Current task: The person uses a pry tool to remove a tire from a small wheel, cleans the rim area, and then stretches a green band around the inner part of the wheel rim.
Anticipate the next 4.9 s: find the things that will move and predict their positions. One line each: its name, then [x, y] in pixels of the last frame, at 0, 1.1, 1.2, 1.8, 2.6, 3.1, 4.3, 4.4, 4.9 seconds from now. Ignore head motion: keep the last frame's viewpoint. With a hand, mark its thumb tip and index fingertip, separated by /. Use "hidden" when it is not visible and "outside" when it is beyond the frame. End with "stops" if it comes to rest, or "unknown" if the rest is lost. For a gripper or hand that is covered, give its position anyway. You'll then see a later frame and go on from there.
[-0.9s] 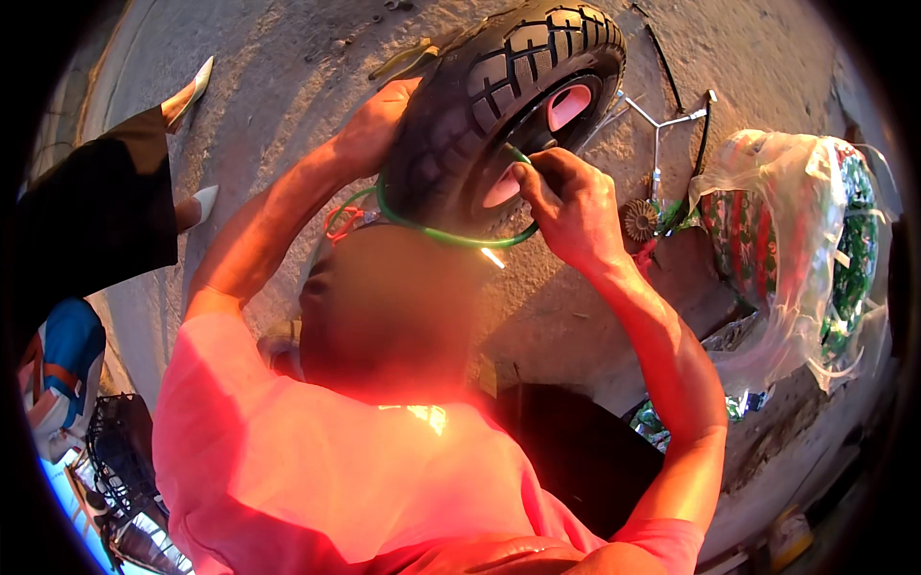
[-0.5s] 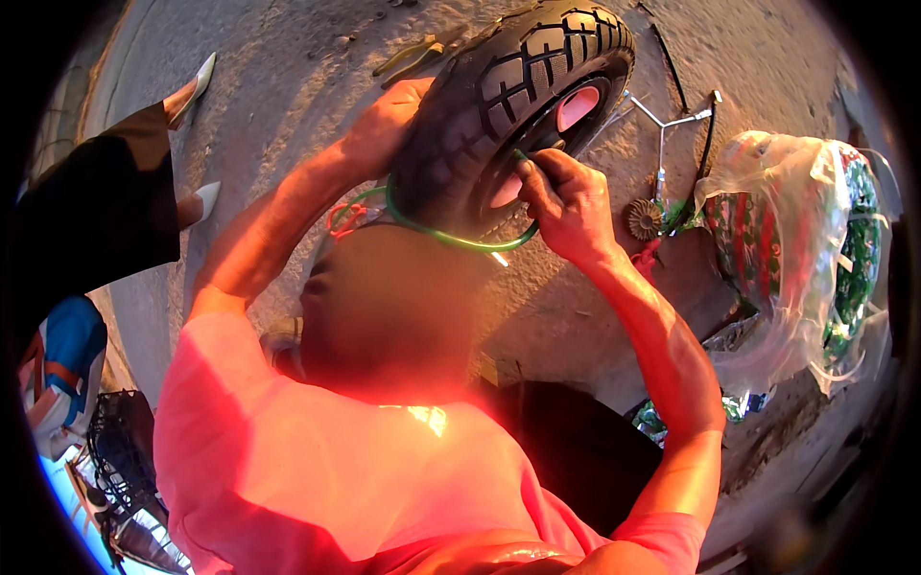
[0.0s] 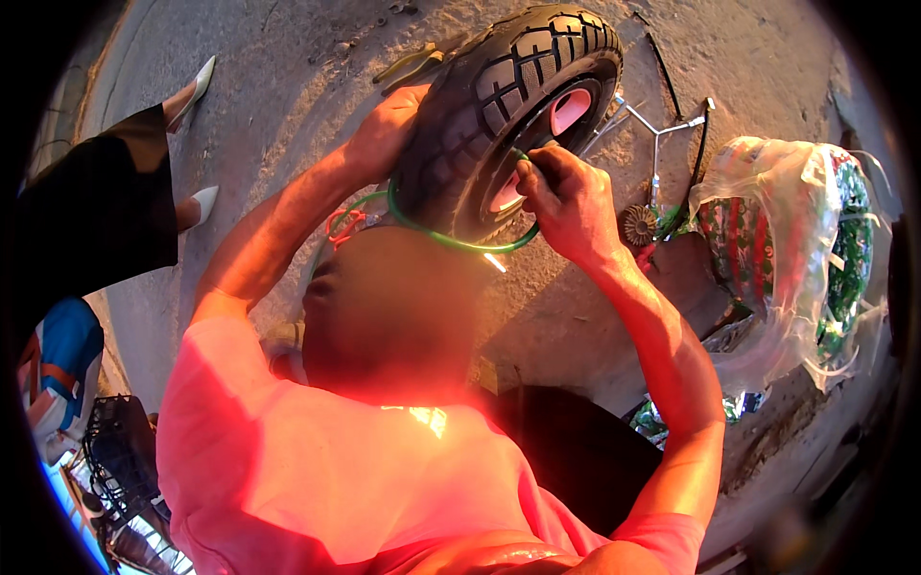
small wheel with black tire and pink-trimmed rim: [508, 124] [479, 108] [470, 105] [495, 141] [484, 143] [518, 148] [548, 161] stops
green air hose: [443, 239] [397, 211] [393, 206] [382, 202] [331, 232] [412, 217] [412, 246] [413, 228] [408, 155]
left hand: [451, 116]/[466, 108] [394, 68]/[424, 67] [386, 73]/[414, 73] [393, 141]/[390, 151] [301, 168]/[301, 155] [433, 118]/[427, 92] [468, 115]/[463, 93] [447, 128]/[451, 113] [278, 178]/[283, 206]
right hand: [520, 168]/[523, 169] [488, 143]/[493, 136] [482, 140]/[484, 133] [475, 165]/[485, 160] [473, 164]/[479, 159] [508, 176]/[516, 177] [515, 192]/[519, 192] [523, 190]/[527, 190] [516, 195]/[524, 192]

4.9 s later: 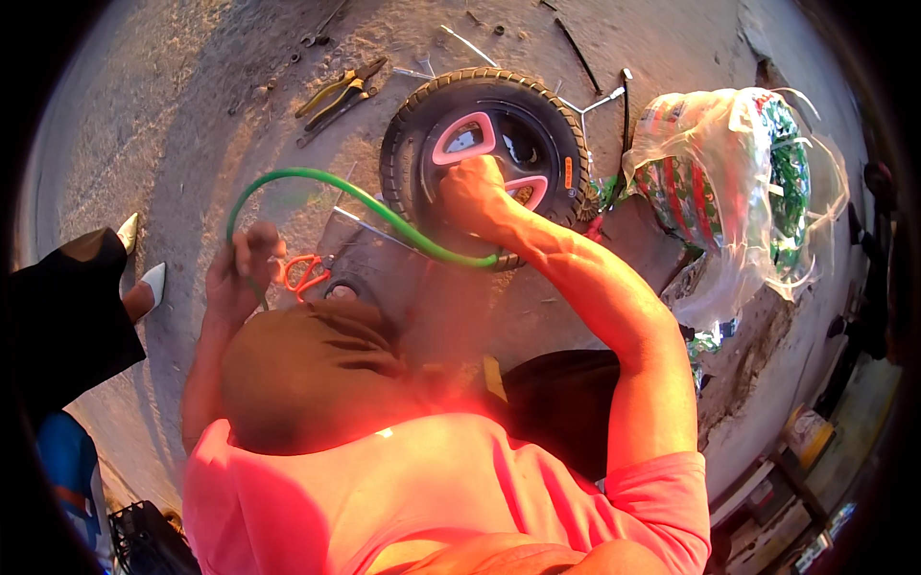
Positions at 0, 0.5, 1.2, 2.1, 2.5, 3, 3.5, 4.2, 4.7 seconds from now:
green air hose: [353, 191] [292, 183] [248, 311] [315, 283] [352, 216] [353, 221] [356, 220] [338, 214] [316, 208]
metal wrench: [335, 118] [335, 118] [335, 118] [335, 118] [335, 118] [335, 118] [335, 118] [344, 113] [285, 196]
left hand: [232, 245]/[243, 272] [166, 238]/[180, 259] [172, 249]/[182, 266] [308, 204]/[327, 196] [342, 184]/[360, 175] [347, 191]/[364, 183] [352, 179]/[366, 174] [313, 145]/[302, 134] [298, 194]/[297, 182]
right hand: [461, 203]/[466, 199] [461, 197]/[465, 196] [467, 195]/[470, 195] [409, 248]/[422, 238] [344, 243]/[348, 243] [345, 243]/[348, 256] [350, 230]/[364, 233] [343, 216]/[349, 236] [323, 215]/[327, 227]

